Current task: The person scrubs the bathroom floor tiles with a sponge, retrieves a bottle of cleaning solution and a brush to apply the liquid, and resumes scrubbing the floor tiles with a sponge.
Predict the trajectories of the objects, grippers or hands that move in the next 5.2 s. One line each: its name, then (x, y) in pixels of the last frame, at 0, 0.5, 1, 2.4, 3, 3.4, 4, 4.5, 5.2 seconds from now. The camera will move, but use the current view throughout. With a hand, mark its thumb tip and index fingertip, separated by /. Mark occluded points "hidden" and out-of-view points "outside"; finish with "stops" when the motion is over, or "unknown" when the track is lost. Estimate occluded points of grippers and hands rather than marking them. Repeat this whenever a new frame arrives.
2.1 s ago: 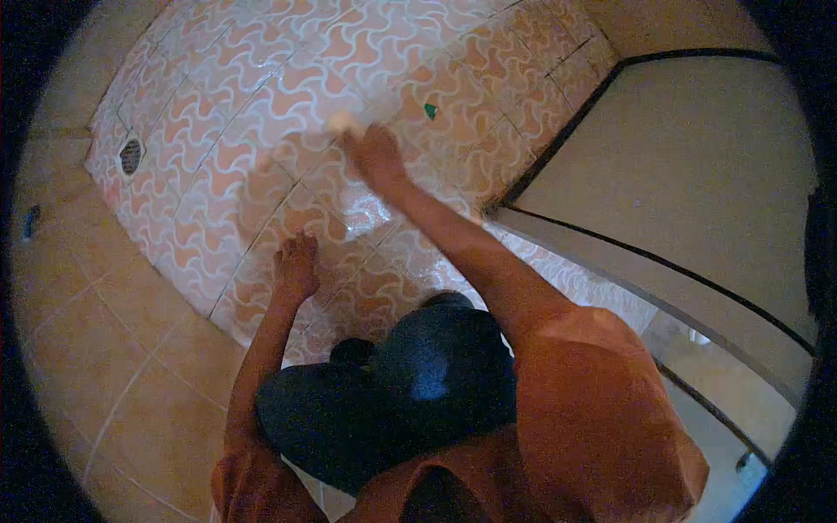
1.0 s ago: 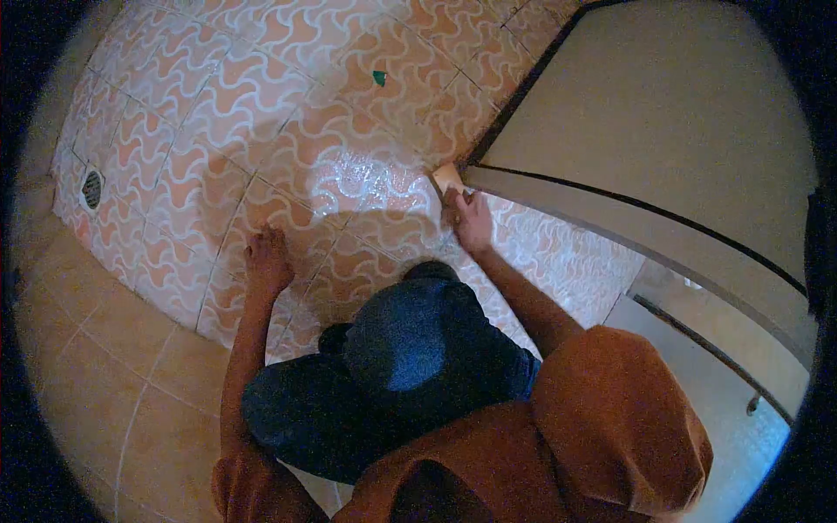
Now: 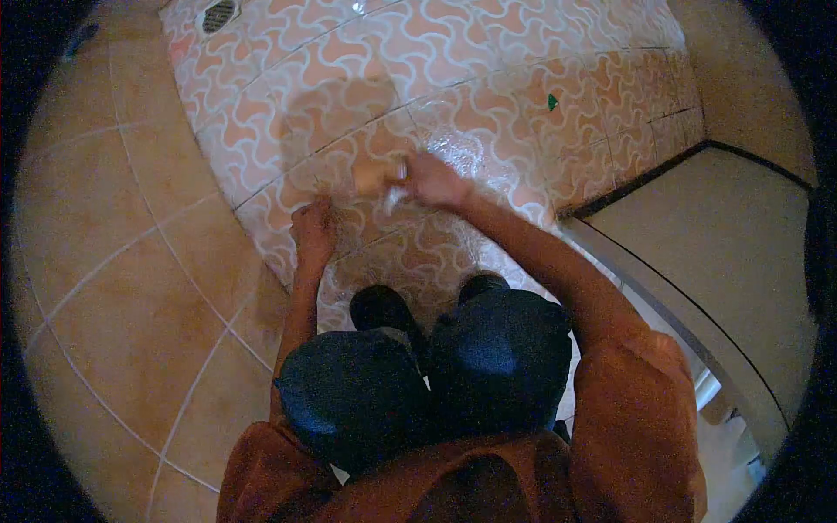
wooden scrub brush with white bristles: (378, 177) (345, 235) (352, 225) (237, 202) (256, 185) (375, 224) (421, 254) (441, 198) (525, 226)
left hand: (327, 219)/(328, 199) (302, 243)/(300, 224) (350, 247)/(358, 223) (252, 214)/(236, 203) (270, 200)/(253, 186) (367, 238)/(369, 220) (412, 262)/(419, 248) (434, 210)/(432, 195) (522, 232)/(512, 217)
right hand: (394, 188)/(397, 176) (359, 237)/(356, 217) (373, 234)/(362, 222) (356, 103)/(357, 90) (384, 92)/(377, 80) (382, 92)/(377, 79) (421, 80)/(413, 61) (455, 72)/(450, 51) (527, 85)/(526, 65)

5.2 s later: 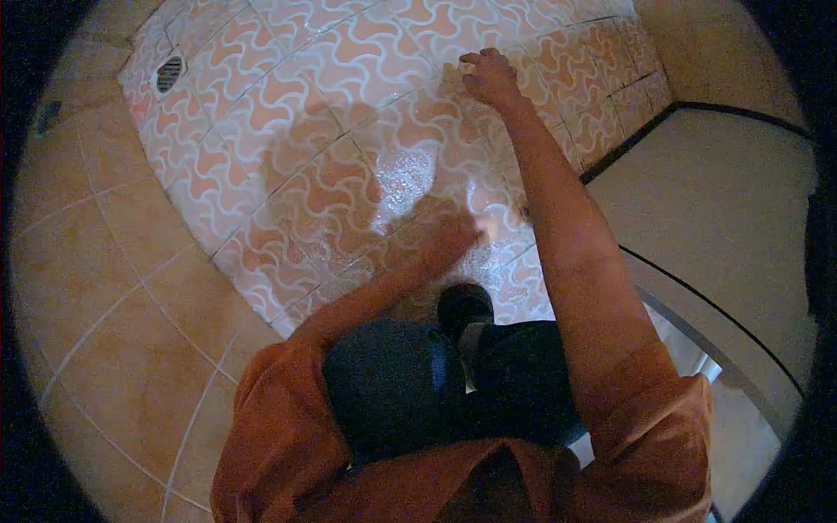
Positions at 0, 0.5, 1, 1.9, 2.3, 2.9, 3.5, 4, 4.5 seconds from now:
wooden scrub brush with white bristles: (485, 229) (430, 94) (349, 103) (377, 229) (239, 205) (207, 232) (250, 204) (356, 243) (473, 156)
left hand: (482, 235)/(471, 222) (417, 112)/(427, 94) (355, 126)/(353, 112) (366, 253)/(369, 239) (259, 231)/(247, 213) (225, 244)/(210, 240) (263, 222)/(249, 206) (337, 255)/(343, 241) (294, 236)/(299, 223)
right hand: (466, 80)/(462, 60) (484, 87)/(482, 68) (431, 76)/(425, 58) (397, 86)/(388, 67) (386, 87)/(377, 71) (372, 93)/(362, 77) (378, 91)/(370, 79) (369, 250)/(353, 233) (488, 187)/(492, 179)

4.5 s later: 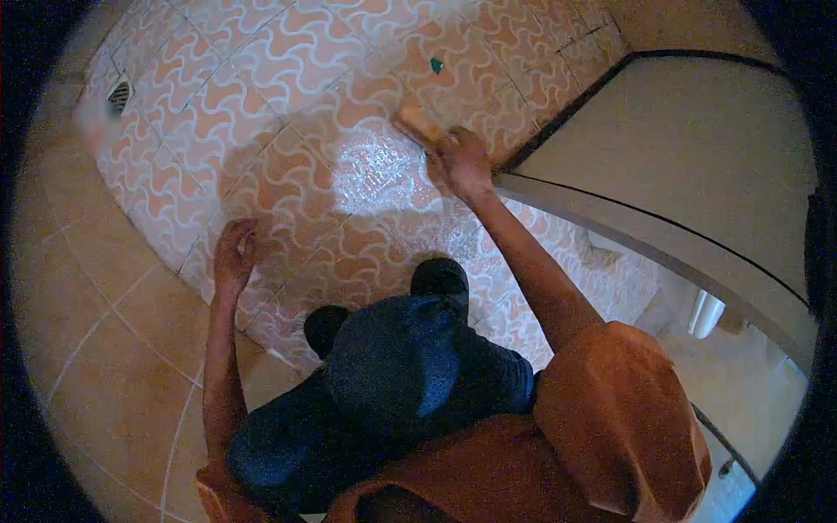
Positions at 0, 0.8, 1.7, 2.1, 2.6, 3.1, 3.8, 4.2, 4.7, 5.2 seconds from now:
wooden scrub brush with white bristles: (420, 126) (457, 123) (395, 201) (429, 114) (444, 135) (379, 191) (361, 67) (245, 228) (287, 275) (189, 266)
left hand: (250, 238)/(253, 223) (265, 245)/(268, 231) (275, 241)/(280, 228) (260, 254)/(260, 239) (246, 256)/(244, 240) (245, 251)/(244, 236) (224, 267)/(221, 254) (220, 269)/(216, 252) (290, 294)/(286, 271) (196, 277)/(183, 260)
right hand: (440, 155)/(443, 146) (457, 155)/(461, 125) (400, 225)/(402, 200) (419, 137)/(431, 118) (438, 161)/(445, 147) (398, 199)/(405, 186) (363, 100)/(367, 87) (263, 234)/(257, 217) (272, 165)/(254, 147) (206, 133)/(196, 118)

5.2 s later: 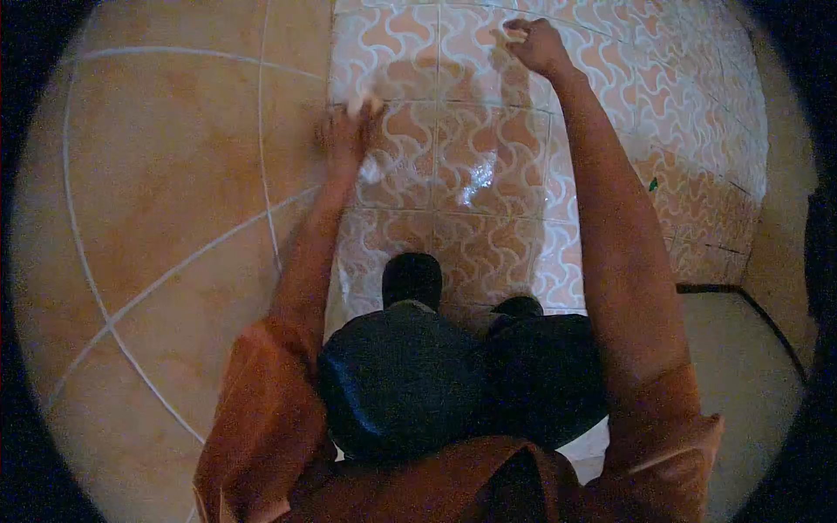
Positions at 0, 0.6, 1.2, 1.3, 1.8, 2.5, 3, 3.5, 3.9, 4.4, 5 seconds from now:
wooden scrub brush with white bristles: (365, 109) (340, 108) (455, 84) (487, 152) (583, 139) hidden outside outside outside hidden hidden
left hand: (359, 122)/(366, 98) (347, 126)/(342, 101) (447, 102)/(449, 89) (473, 169)/(479, 154) (582, 148)/(575, 134) unknown
right hand: (507, 45)/(507, 26) (492, 58)/(489, 41) (539, 68)/(542, 50) (564, 73)/(567, 56) (648, 153)/(654, 138) outside outside outside outside outside unknown

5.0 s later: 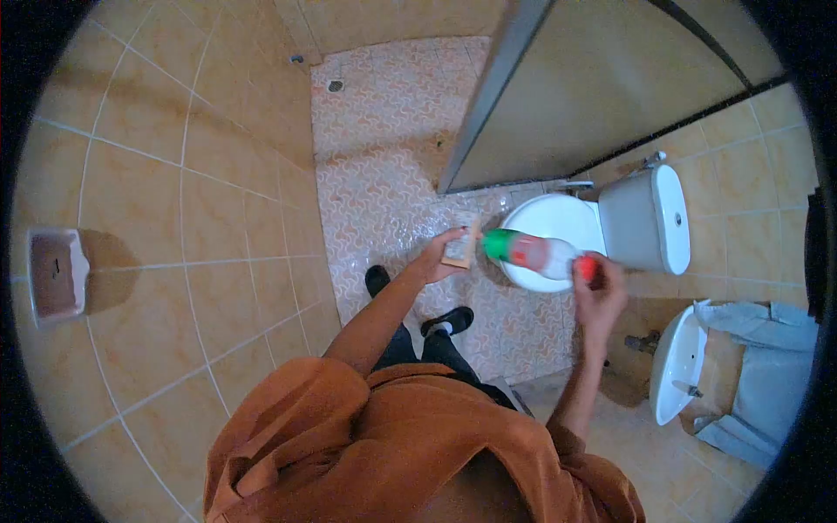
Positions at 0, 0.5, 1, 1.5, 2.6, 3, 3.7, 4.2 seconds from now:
wooden scrub brush with white bristles: (460, 242) (277, 185) (278, 93) (334, 13) outside outside outside outside
clear plastic bottle of green cleaner with red label: (536, 254) (313, 175) (329, 99) (377, 14) (483, 42) (493, 42) (506, 31) (506, 2)
red bottle cap: (585, 268) (281, 107) outside hidden hidden hidden hidden hidden
left hand: (458, 232)/(476, 234) (263, 181)/(297, 171) (266, 87)/(296, 83) (327, 8)/(349, 9) outside outside outside outside
right hand: (579, 265)/(590, 256) (297, 118)/(306, 100) outside (351, 1)/outside (472, 32)/(491, 27) (485, 34)/(503, 29) (488, 18)/(510, 13) outside

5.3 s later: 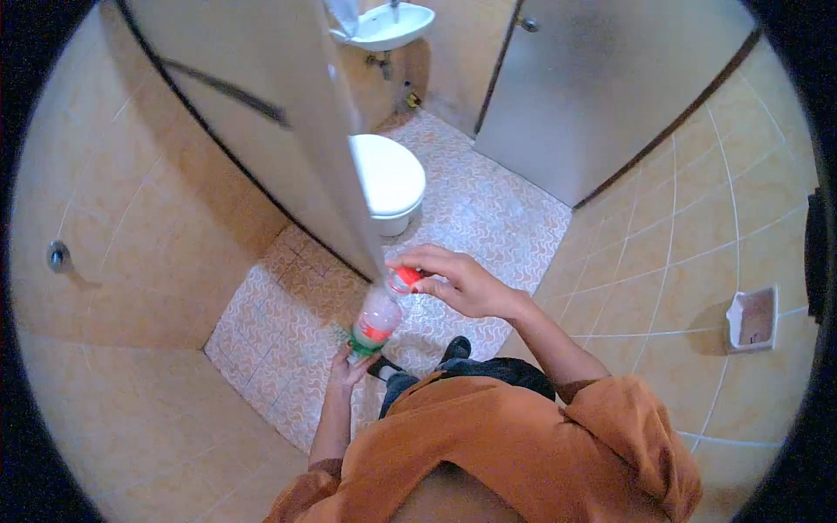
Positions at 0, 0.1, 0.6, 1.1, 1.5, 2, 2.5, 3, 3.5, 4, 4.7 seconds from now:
wooden scrub brush with white bristles: (348, 344) (354, 330) (446, 268) (463, 176) (465, 123) (423, 83) (404, 46) (392, 37) (399, 54) (396, 65) (437, 120)
clear plastic bottle of green cleaner with red label: (379, 318) (391, 315) (536, 245) (536, 135) (536, 78) (494, 21) outside outside outside stops
red bottle cap: (408, 276) (409, 266) (589, 217) (573, 107) (558, 64) (490, 22) outside outside outside outside outside
left hand: (346, 347)/(358, 332) (356, 341)/(370, 329) (457, 277)/(461, 266) (471, 179)/(474, 177) (482, 126)/(474, 121) (442, 83)/(425, 78) (416, 43)/(409, 45) (400, 33)/(391, 35) (404, 49)/(395, 53) (402, 59)/(394, 63) (436, 118)/(430, 120)
right hand: (419, 289)/(395, 264) (429, 282)/(403, 256) (567, 228)/(563, 212) (570, 131)/(562, 117) (548, 77)/(551, 82) (474, 32)/(477, 39) outside outside (393, 14)/(393, 12) (382, 21)/(378, 17) (396, 92)/(388, 94)

